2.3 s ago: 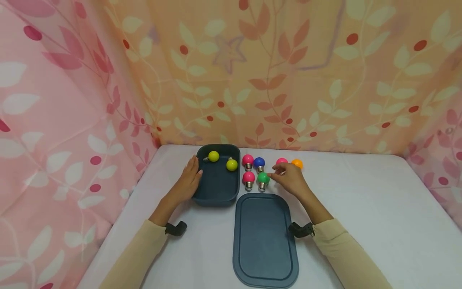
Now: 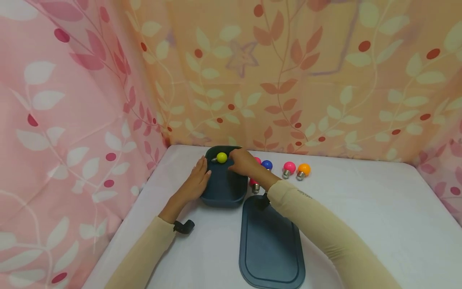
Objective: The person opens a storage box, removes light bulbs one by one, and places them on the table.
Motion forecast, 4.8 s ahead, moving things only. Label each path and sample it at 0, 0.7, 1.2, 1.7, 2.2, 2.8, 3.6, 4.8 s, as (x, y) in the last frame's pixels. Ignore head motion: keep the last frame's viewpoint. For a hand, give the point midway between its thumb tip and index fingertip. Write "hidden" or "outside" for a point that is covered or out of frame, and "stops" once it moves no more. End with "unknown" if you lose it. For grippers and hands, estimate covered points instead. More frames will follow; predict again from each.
yellow light bulb: hidden hidden hidden (228, 167) (232, 166) (244, 169) (269, 179) (288, 189)
right hand: (228, 165) (231, 167) (231, 169) (226, 167) (228, 166) (242, 170) (267, 179) (287, 190)

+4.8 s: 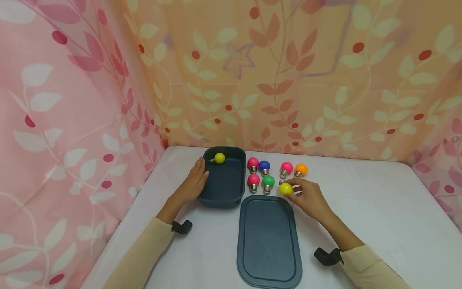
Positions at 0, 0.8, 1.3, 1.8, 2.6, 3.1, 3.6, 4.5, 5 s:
right hand: (285, 190) (282, 188) (282, 189) (281, 189) (284, 187) (286, 182) (270, 174) (233, 160) (221, 154)

